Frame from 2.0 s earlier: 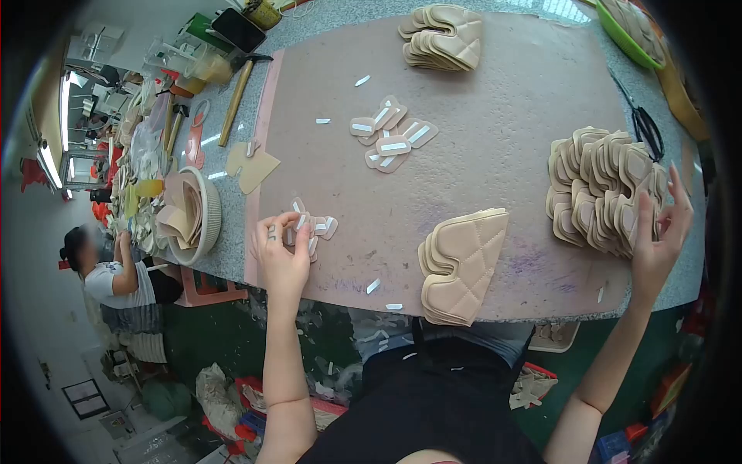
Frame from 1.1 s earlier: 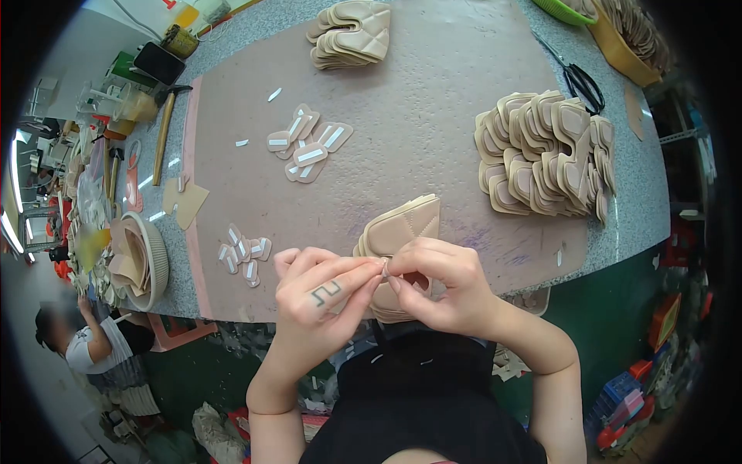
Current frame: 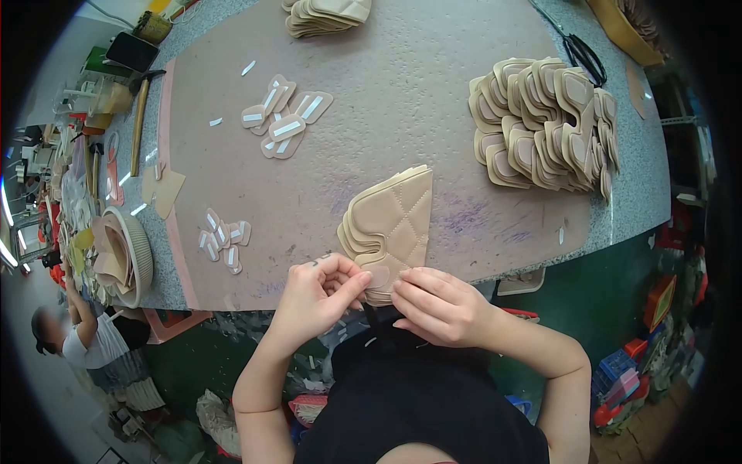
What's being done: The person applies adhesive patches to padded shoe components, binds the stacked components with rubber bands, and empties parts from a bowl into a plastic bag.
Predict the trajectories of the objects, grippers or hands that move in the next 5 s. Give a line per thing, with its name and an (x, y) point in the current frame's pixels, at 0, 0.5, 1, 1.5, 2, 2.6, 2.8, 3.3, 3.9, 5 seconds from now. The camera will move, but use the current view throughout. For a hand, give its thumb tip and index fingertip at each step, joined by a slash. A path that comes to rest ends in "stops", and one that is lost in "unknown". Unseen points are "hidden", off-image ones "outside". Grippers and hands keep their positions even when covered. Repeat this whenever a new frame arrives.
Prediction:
beige quilted shoe pad: (400, 229) (400, 229) (400, 229) (400, 229) (400, 229) (400, 229) (400, 229) (404, 231) (602, 139) hidden
large pink adhesive patch: (286, 128) (286, 128) (284, 135) (355, 201) (397, 249) (374, 219) (369, 219) (371, 221) hidden hidden
small pink adhesive patch: hidden hidden hidden hidden hidden hidden hidden hidden (210, 245) (383, 271)
left hand: (365, 275)/(359, 281) (367, 300)/(366, 264) (279, 132)/(272, 125) (345, 221)/(348, 203) (366, 277)/(366, 265) (363, 212)/(359, 223) (362, 245)/(345, 217) (381, 242)/(363, 198) (205, 231)/(198, 226) (366, 280)/(367, 268)
right hand: (401, 319)/(397, 296) (397, 308)/(396, 294) (396, 248)/(397, 226) (369, 217)/(366, 207) (419, 242)/(413, 253) (418, 261)/(402, 238) (412, 258)/(401, 238) (420, 244)/(435, 194) (618, 114)/(626, 88) (397, 282)/(394, 273)

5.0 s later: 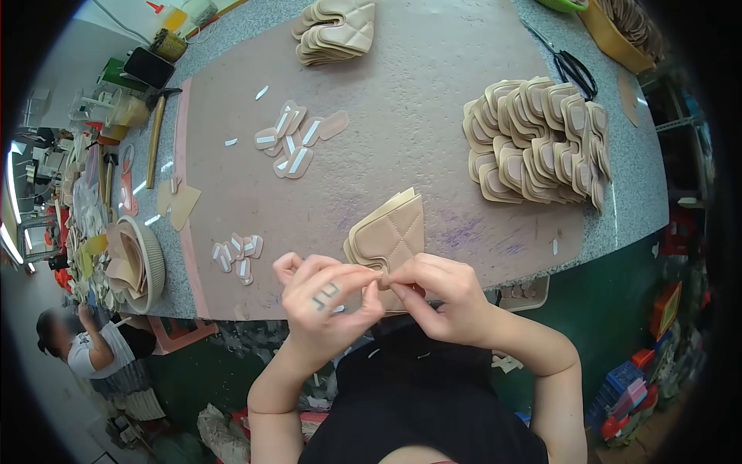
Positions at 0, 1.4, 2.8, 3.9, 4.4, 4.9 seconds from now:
beige quilted shoe pad: (395, 239) (395, 239) (395, 239) (395, 239) (395, 239) (543, 179)
small pink adhesive patch: (384, 280) (382, 298) hidden (380, 295) (380, 295) hidden
large pink adhesive patch: (333, 124) (333, 124) (383, 263) (371, 242) (369, 240) hidden
left hand: (368, 288)/(369, 276) (367, 298)/(366, 265) (370, 277)/(377, 266) (366, 248)/(352, 245) (372, 256)/(354, 223) (372, 285)/(351, 232)
right hand: (396, 289)/(393, 281) (397, 324)/(399, 312) (397, 279)/(391, 270) (409, 277)/(400, 261) (404, 274)/(396, 253) (581, 169)/(573, 144)

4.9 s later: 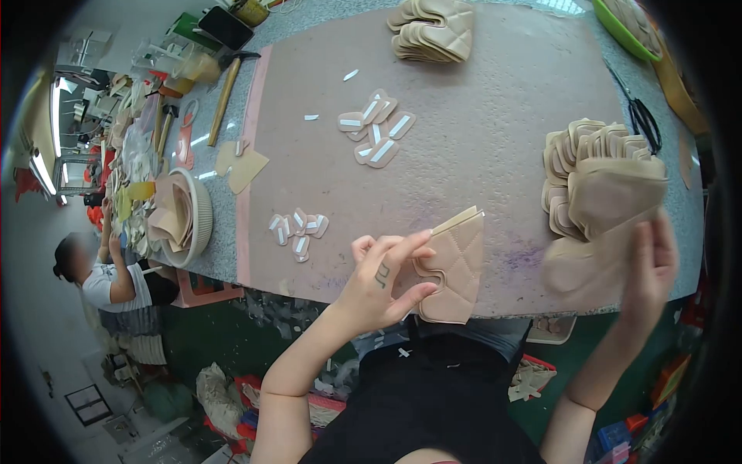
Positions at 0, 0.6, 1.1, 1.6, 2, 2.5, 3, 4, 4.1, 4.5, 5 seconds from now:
beige quilted shoe pad: (609, 226) (649, 205) hidden hidden hidden hidden hidden hidden hidden hidden hidden
small pink adhesive patch: hidden (290, 225) (449, 267) (456, 289) (436, 310) (434, 308) (433, 307) (442, 305) stops
large pink adhesive patch: (383, 153) (383, 153) (383, 153) (383, 153) (383, 153) (383, 153) (383, 151) (445, 249) (444, 251) (442, 287) (436, 251)
left hand: (434, 289)/(430, 235) (305, 216)/(298, 207) (431, 269)/(443, 252) (408, 290)/(414, 286) (418, 315)/(413, 313) (425, 305)/(415, 298) (387, 162)/(375, 148) (434, 263)/(443, 257) (432, 261)/(441, 259) (431, 294)/(429, 289) (426, 247)/(419, 257)
right hand: (641, 224)/(638, 199) (539, 232)/(550, 195) (455, 275)/(454, 271) (469, 297)/(466, 291) (452, 347)/(458, 329) (450, 339)/(450, 323) (440, 329)/(446, 320) (453, 265)/(454, 258) (453, 267)/(454, 260) (463, 279)/(453, 292) (464, 298)/(457, 273)

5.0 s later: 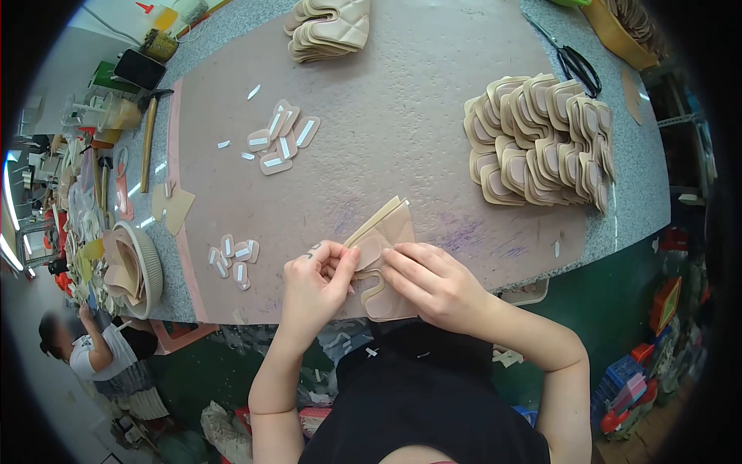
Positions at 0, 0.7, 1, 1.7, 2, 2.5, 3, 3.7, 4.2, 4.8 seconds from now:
thin stack of beige quilted shoe pads: (391, 249) (391, 249) (396, 282) (593, 131) stops
thick stack of beige quilted shoe pads: (332, 28) (332, 28) (332, 28) (332, 28) (331, 23) (332, 16) (314, 11) outside (387, 19) (418, 43)
beige quilted shoe pad: hidden hidden hidden hidden hidden hidden outside outside outside (341, 12)
left hand: (355, 250)/(352, 261) (363, 261)/(340, 233) (371, 280)/(345, 248) (359, 159)/(364, 133) outside/(285, 34) (342, 24)/(306, 24) (297, 8)/(307, 13) (300, 12)/(332, 24) (227, 45)/(227, 30) (351, 54)/(309, 34)
right hand: (407, 292)/(392, 269) (401, 285)/(384, 257) (414, 278)/(419, 220) (541, 154)/(549, 118) (359, 19)/(369, 7) (371, 4)/(362, 3) outside/(392, 12) outside outside (446, 14)/(413, 17)

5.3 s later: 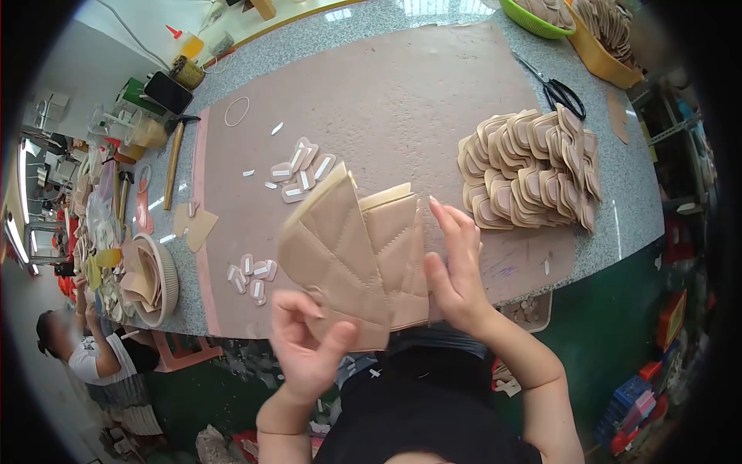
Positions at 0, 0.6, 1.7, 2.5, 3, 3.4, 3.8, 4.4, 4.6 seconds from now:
thick stack of beige quilted shoe pads: (398, 255) (394, 262) (395, 275) stops
beige quilted shoe pad: (339, 264) (396, 267) (401, 277) stops
small pink adhesive patch: hidden (264, 267) (274, 243) (375, 302) (328, 344) (391, 325) stops
left hand: (353, 330)/(312, 312) (359, 254)/(352, 221) (275, 244)/(272, 239) (355, 308)/(356, 301) (321, 345)/(314, 344) (380, 324)/(373, 327) (383, 322)/(372, 323) (325, 243)/(324, 230) (310, 183)/(304, 172)
right hand: (407, 270)/(434, 201) (419, 258)/(433, 199) (416, 293)/(406, 278) (393, 310)/(390, 301) (408, 384)/(402, 352) (410, 370)/(408, 333) (406, 370)/(407, 337) (402, 360)/(404, 335) (406, 356)/(407, 333)

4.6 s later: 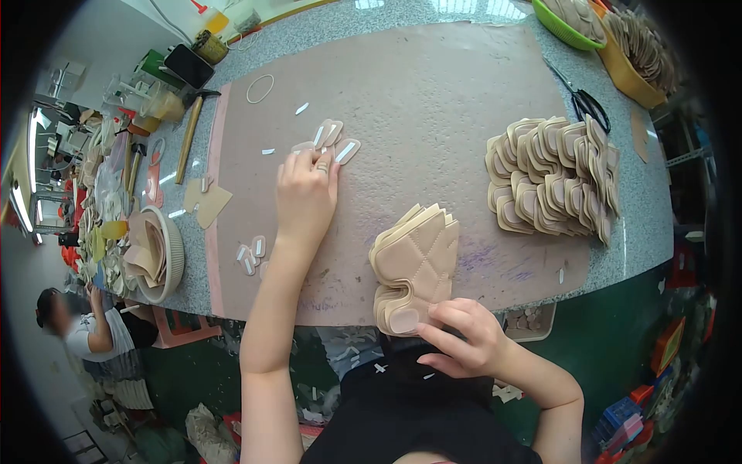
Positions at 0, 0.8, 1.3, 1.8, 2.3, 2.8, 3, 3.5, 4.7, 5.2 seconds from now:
beige quilted shoe pad: (422, 269) (422, 269) (422, 269) (422, 269) (422, 269) (422, 269) (422, 269) (421, 270) (584, 183) (584, 183)
large pink adhesive patch: (325, 158) (357, 155) (390, 190) (416, 257) (398, 259) (397, 259) (397, 261) (397, 256) hidden hidden
small pink adhesive patch: (281, 252) (281, 252) (281, 252) (281, 252) (281, 252) (281, 252) (281, 252) (281, 252) (275, 260) (411, 300)
left hand: (334, 167)/(328, 154) (356, 182)/(347, 141) (376, 201)/(383, 185) (338, 294)/(342, 287) (383, 259)/(378, 267) (384, 257)/(379, 266) (387, 257)/(380, 265) (406, 271)/(388, 218) (288, 249)/(282, 246) (394, 313)/(406, 292)
right hand: (419, 353)/(423, 330) (376, 148)/(370, 129) (401, 198)/(395, 120) (442, 257)/(434, 203) (434, 296)/(424, 277) (435, 295)/(423, 276) (434, 295)/(422, 279) (424, 294)/(423, 272) (477, 292)/(476, 273) (417, 312)/(413, 302)

